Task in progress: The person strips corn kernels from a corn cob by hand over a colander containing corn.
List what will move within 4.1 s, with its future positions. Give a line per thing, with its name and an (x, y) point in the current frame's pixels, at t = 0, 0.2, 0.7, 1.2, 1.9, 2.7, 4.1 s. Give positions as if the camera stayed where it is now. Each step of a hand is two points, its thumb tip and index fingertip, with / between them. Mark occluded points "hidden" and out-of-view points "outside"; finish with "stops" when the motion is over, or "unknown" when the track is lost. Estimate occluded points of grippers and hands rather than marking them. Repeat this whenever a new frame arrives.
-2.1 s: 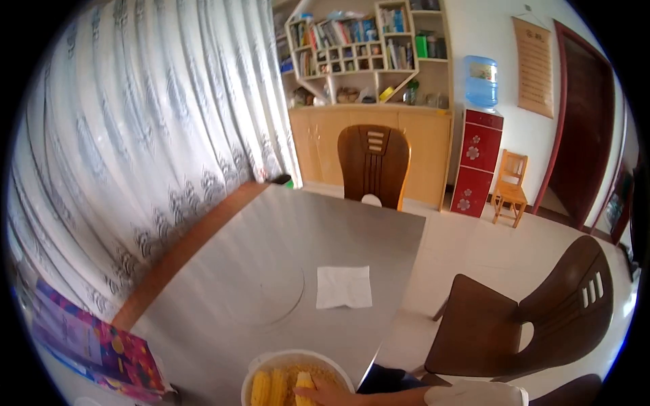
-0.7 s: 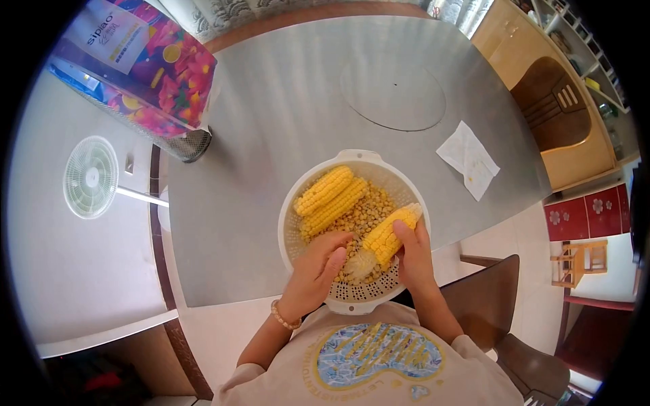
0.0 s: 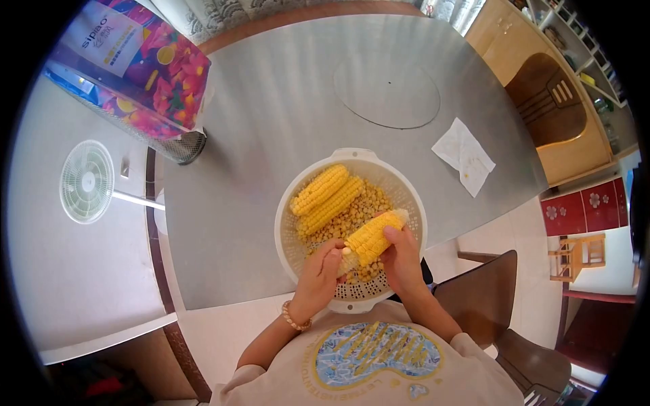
left hand: (338, 247)/(347, 247) (346, 249)/(348, 248) (342, 247)/(341, 235) (350, 258)/(349, 244) (355, 263)/(351, 248) (362, 265)/(355, 251) (348, 255)/(358, 249)
right hand: (385, 228)/(380, 214) (389, 229)/(382, 214) (395, 230)/(385, 216) (380, 227)/(372, 220) (372, 233)/(373, 224) (380, 229)/(378, 221) (394, 233)/(388, 220)

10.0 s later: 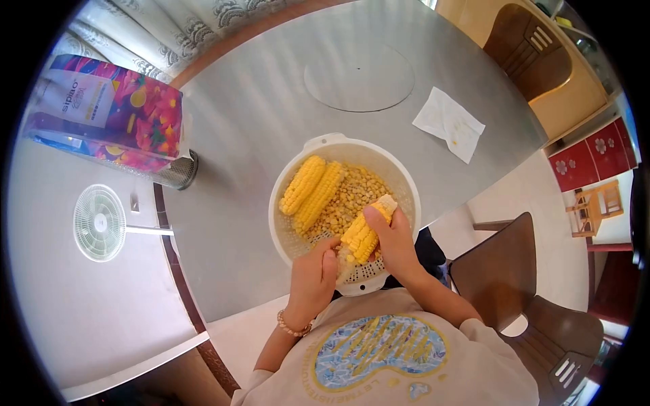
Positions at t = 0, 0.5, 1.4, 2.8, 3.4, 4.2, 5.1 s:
partly stripped yellow corn cob: (363, 234) (363, 229) (358, 227) (361, 240) (390, 204) (342, 218) (331, 239)
left hand: (339, 256)/(336, 242) (333, 240)/(335, 227) (346, 248)/(346, 232) (353, 267)/(346, 250) (326, 235)/(322, 218) (333, 236)/(333, 222) (306, 216)/(335, 218)
right hand: (366, 208)/(367, 206) (367, 205)/(369, 202) (367, 207)/(363, 201) (368, 216)/(366, 211) (398, 185)/(400, 173) (342, 240)/(339, 221) (345, 255)/(335, 229)

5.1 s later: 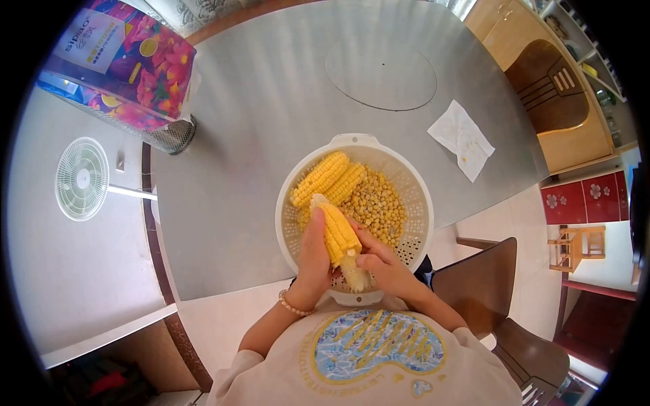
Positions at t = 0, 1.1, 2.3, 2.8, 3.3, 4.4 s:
left hand: (316, 209)/(345, 215) (320, 210)/(336, 212) (332, 217)/(333, 217) (320, 213)/(331, 217) (325, 213)/(334, 213) (322, 212)/(319, 213)
right hand: (351, 257)/(341, 227) (353, 253)/(357, 227) (354, 258)/(355, 233) (358, 254)/(355, 233) (352, 264)/(358, 228) (368, 255)/(373, 246)

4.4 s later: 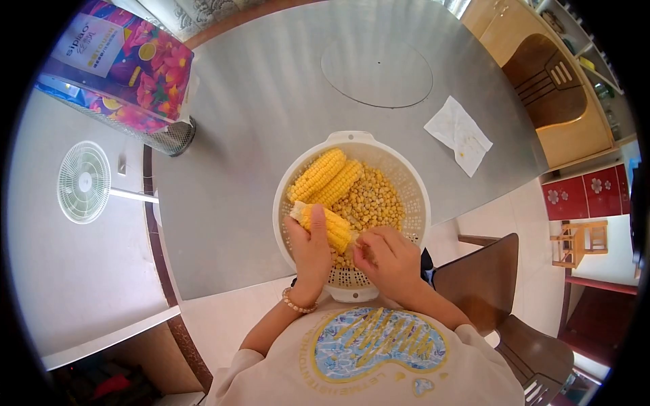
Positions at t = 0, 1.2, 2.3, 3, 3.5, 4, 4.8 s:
left hand: (317, 207)/(314, 208) (323, 211)/(324, 213) (317, 210)/(323, 213) (326, 212)/(323, 202) stops
right hand: (363, 249)/(367, 239) (359, 254)/(354, 229) (360, 251)/(357, 223) (351, 252)/(351, 231) (357, 247)/(353, 227) (351, 258)/(349, 225) (352, 256)/(350, 228)

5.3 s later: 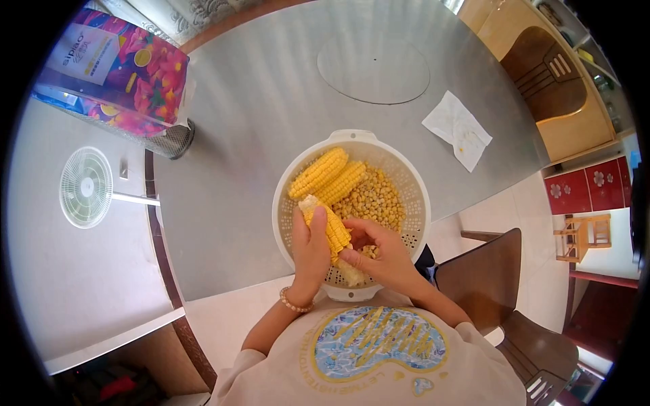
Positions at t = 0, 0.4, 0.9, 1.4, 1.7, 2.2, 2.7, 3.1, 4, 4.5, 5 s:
left hand: (319, 208)/(324, 203) (311, 208)/(321, 203) (329, 207)/(326, 200) (328, 211)/(327, 206) (328, 210)/(324, 206) (321, 208)/(322, 205) (314, 208)/(318, 198) (322, 213)/(329, 199) (337, 218)/(337, 204) (333, 217)/(331, 206) (334, 221)/(327, 202)
right hand: (354, 247)/(345, 226) (348, 250)/(348, 219) (344, 257)/(352, 217) (363, 251)/(355, 226) (343, 261)/(350, 225) (358, 252)/(351, 228) (356, 244)/(351, 221) (355, 236)/(343, 235) (357, 240)/(349, 220) (352, 246)/(349, 227) (358, 241)/(359, 222)

